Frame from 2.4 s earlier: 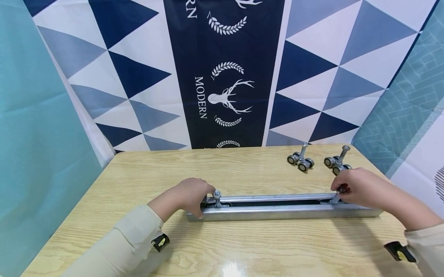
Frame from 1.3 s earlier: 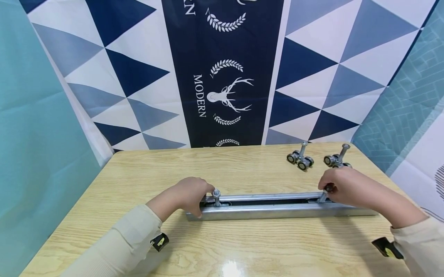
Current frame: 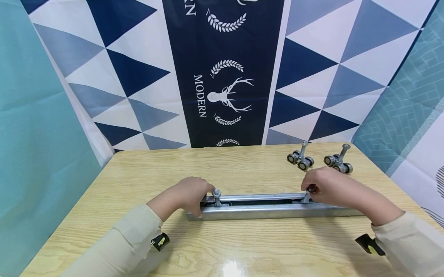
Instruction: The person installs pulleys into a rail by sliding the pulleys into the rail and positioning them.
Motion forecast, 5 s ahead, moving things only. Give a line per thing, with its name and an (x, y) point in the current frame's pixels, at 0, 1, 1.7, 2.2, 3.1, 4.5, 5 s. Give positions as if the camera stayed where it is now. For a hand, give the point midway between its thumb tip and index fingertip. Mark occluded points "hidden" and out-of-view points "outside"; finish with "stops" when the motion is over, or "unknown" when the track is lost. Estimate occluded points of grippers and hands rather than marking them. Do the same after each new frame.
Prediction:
four-wheel metal pulley with bolt: (306, 199) (294, 199) (284, 199) (277, 199) (267, 199) stops
right hand: (314, 193) (301, 194) (291, 194) (283, 194) (275, 195) (276, 191) (289, 176)

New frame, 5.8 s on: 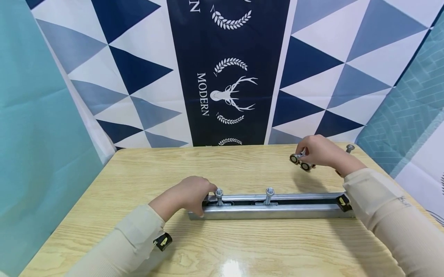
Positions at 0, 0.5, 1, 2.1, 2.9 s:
four-wheel metal pulley with bolt: (302, 158) (306, 157) (305, 156) (315, 166) (336, 174)
right hand: (305, 158) (311, 145) (311, 143) (321, 155) (342, 165)

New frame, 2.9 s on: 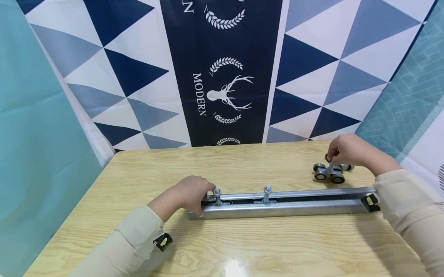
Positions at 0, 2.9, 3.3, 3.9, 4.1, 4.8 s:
four-wheel metal pulley with bolt: (330, 169) hidden (387, 195) (377, 194) (376, 194) (365, 194)

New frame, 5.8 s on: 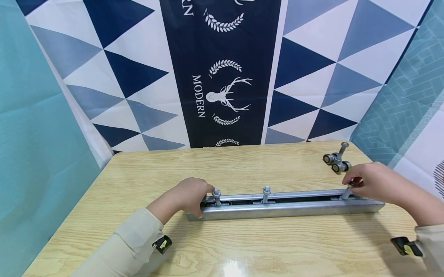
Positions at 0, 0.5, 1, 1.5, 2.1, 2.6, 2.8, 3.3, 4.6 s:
four-wheel metal pulley with bolt: (346, 194) (340, 195) (334, 195) (328, 195) (323, 196) (318, 196) (317, 195) stops
right hand: (353, 187) (347, 188) (342, 189) (336, 190) (330, 190) (326, 190) (325, 190) (322, 190) (323, 185)

